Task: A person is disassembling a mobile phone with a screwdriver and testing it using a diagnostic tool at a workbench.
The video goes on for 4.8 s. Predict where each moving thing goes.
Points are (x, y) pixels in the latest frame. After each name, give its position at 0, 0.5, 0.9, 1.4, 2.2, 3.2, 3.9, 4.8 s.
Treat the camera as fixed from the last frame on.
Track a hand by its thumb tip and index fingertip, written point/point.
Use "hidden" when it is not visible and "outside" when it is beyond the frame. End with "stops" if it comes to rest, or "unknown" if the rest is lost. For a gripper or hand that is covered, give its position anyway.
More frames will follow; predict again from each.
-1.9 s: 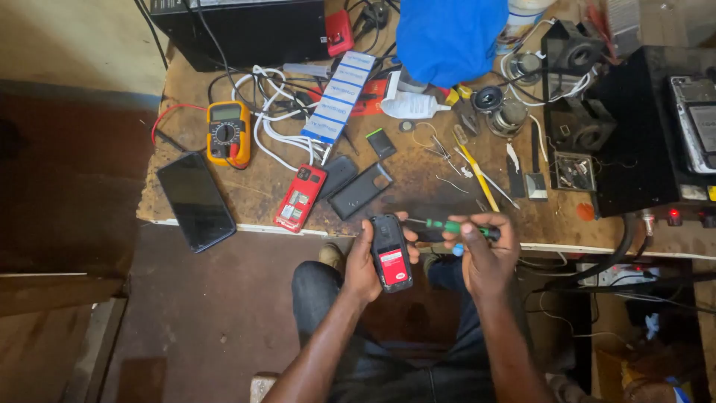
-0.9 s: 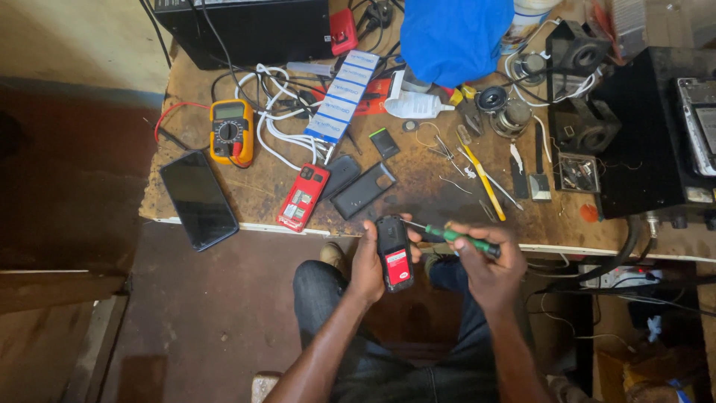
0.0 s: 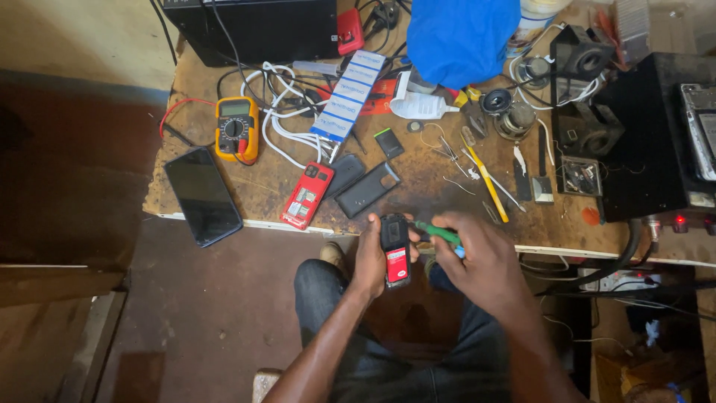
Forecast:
green-handled screwdriver: (439, 233) (440, 226) (436, 226) (438, 224) (439, 218) (435, 215) (440, 219) hidden
left hand: (371, 214)/(411, 220) (373, 213)/(411, 220) (374, 213)/(411, 220) (373, 213)/(411, 221) (373, 213)/(410, 222) (371, 216)/(407, 226) (370, 214)/(408, 222) (376, 219)/(397, 225)
right hand: (429, 236)/(434, 219) (430, 228)/(438, 210) (426, 231)/(431, 213) (424, 222)/(435, 208) (422, 218)/(437, 206) (420, 218)/(436, 201) (423, 216)/(444, 198) (396, 239)/(400, 226)

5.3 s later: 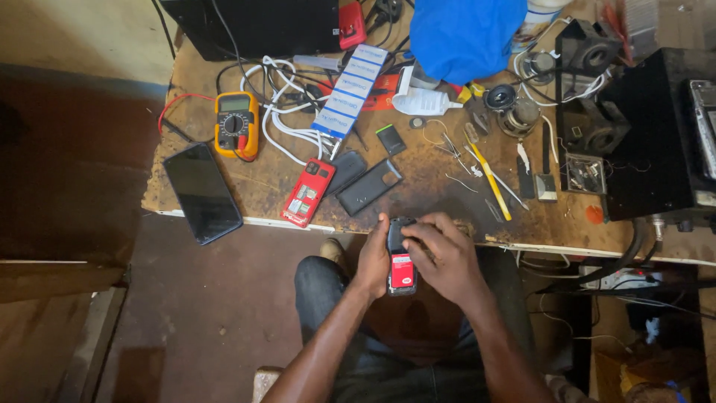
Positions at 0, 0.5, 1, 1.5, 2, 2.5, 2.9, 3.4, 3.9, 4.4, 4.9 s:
black phone with red label: (402, 256) (403, 256) (403, 258) (404, 259) (405, 259) (403, 259) (392, 241) stops
green-handled screwdriver: hidden hidden hidden (447, 209) (411, 198) (412, 202) (445, 235) (444, 280) (442, 279) (441, 285) (430, 291)
left hand: (382, 216)/(404, 230) (387, 219)/(405, 229) (388, 219)/(419, 235) (378, 219)/(419, 224) (376, 221)/(418, 226) (377, 223)/(420, 224) (366, 213)/(408, 205) (374, 216)/(412, 214) (375, 217)/(412, 214) (376, 217)/(411, 214) (378, 219)/(410, 226)
right hand: (406, 241)/(403, 232) (409, 228)/(413, 221) (414, 222)/(421, 208) (485, 199)/(470, 196) (417, 201)/(426, 195) (423, 204)/(431, 197) (460, 241)/(474, 229) (447, 287)/(459, 271) (445, 286)/(458, 270) (442, 293)/(453, 278) (427, 295)/(428, 278)

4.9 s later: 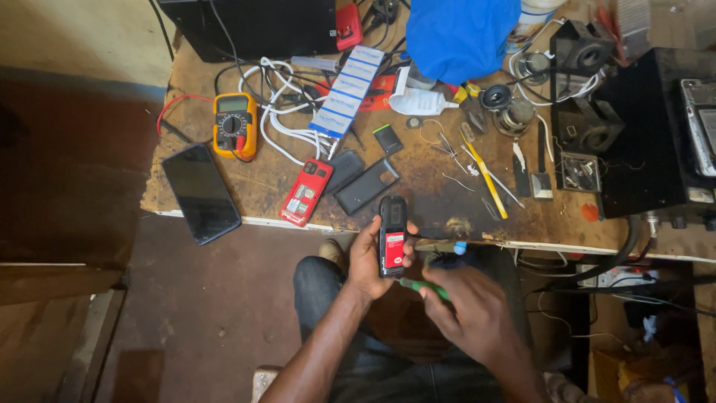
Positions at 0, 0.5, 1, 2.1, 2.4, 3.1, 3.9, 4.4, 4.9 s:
black phone with red label: (393, 237) (391, 238) (389, 237) (388, 238) (388, 239) (387, 237) (412, 264) (408, 272) (408, 272)
green-handled screwdriver: (428, 289) (427, 288) (426, 287) (420, 285) (423, 284) (418, 283) (406, 232) (390, 220) (388, 218)
left hand: (377, 218)/(408, 225) (376, 219)/(405, 204) (375, 218)/(404, 204) (372, 219)/(402, 205) (373, 219)/(403, 205) (370, 219)/(399, 206) (411, 226)/(429, 239) (407, 222)/(419, 234) (406, 223)/(418, 234)
right hand: (425, 292)/(426, 276) (425, 298)/(422, 275) (419, 292)/(424, 280) (412, 294)/(417, 274) (410, 290)/(419, 275) (402, 288)/(415, 278) (405, 237)/(407, 225) (388, 226)/(388, 213) (386, 223)/(384, 212)

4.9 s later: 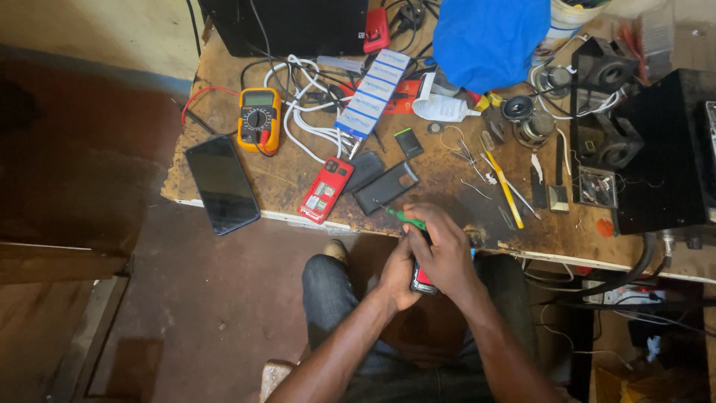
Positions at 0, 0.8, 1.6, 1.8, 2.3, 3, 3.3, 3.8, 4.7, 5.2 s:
black phone with red label: (422, 274) (424, 264) (406, 228) stops
green-handled screwdriver: (408, 219) (417, 213) (485, 255) (490, 268) (487, 269) (484, 269) (484, 269) (482, 270) (472, 266) (466, 253)
left hand: (423, 226)/(434, 237) (420, 225)/(435, 237) (387, 217)/(420, 208) (400, 220)/(419, 209) (404, 221)/(421, 210) (407, 222)/(422, 210) (408, 223)/(423, 211) (410, 224)/(423, 211) stops
right hand: (406, 225)/(405, 213) (419, 218)/(424, 208) (485, 264)/(505, 250) (493, 278)/(506, 261) (490, 279)/(503, 261) (489, 279)/(501, 262) (489, 280)/(503, 262) (488, 280)/(501, 263) (472, 271)/(474, 264) (463, 261)/(464, 246)

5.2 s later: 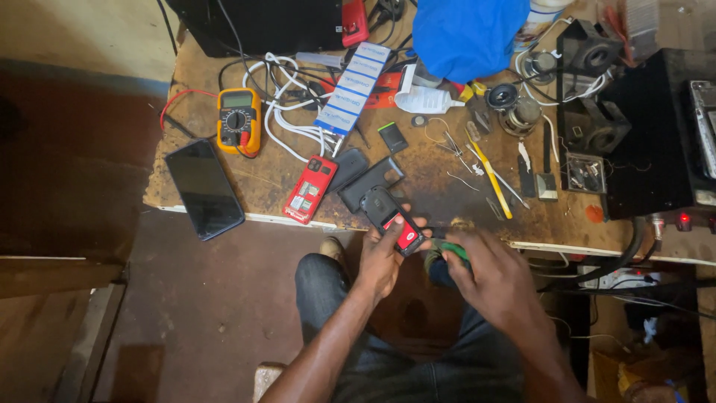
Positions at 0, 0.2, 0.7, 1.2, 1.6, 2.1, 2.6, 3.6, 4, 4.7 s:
black phone with red label: (393, 222) (392, 222) (391, 222) (392, 221) (391, 220) (390, 220) (390, 221) (397, 225) (409, 232) (408, 228)
green-handled screwdriver: (452, 247) (451, 248) (449, 246) (452, 245) (452, 246) (453, 245) (451, 245) (471, 248) (457, 246) (456, 247)
left hand: (400, 218)/(409, 207) (400, 219)/(410, 207) (401, 218)/(409, 208) (401, 217)/(408, 208) (407, 222)/(408, 208) (408, 223)/(408, 209) (408, 223)/(409, 209) (389, 216)/(415, 209) (390, 219)/(424, 228) (412, 226)/(416, 220)
right hand: (449, 256)/(449, 240) (447, 252)/(452, 247) (436, 251)/(441, 241) (439, 248)/(453, 245) (438, 249)/(449, 246) (439, 243)/(451, 236) (436, 246)/(448, 241) (469, 251)/(480, 242) (465, 240)/(468, 240) (469, 244)/(472, 244)

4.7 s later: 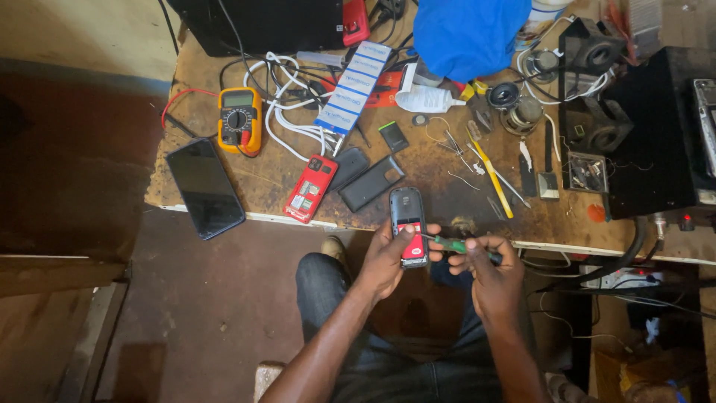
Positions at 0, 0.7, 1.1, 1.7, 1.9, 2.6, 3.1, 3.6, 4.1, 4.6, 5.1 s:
left hand: (414, 225)/(418, 220) (414, 226)/(418, 221) (416, 227)/(419, 222) (417, 229)/(418, 224) (417, 228)/(416, 222) (379, 218)/(422, 229) (385, 220)/(427, 233) (388, 218)/(430, 232) (403, 226)/(428, 233) (391, 220)/(430, 232) (393, 222)/(430, 233)

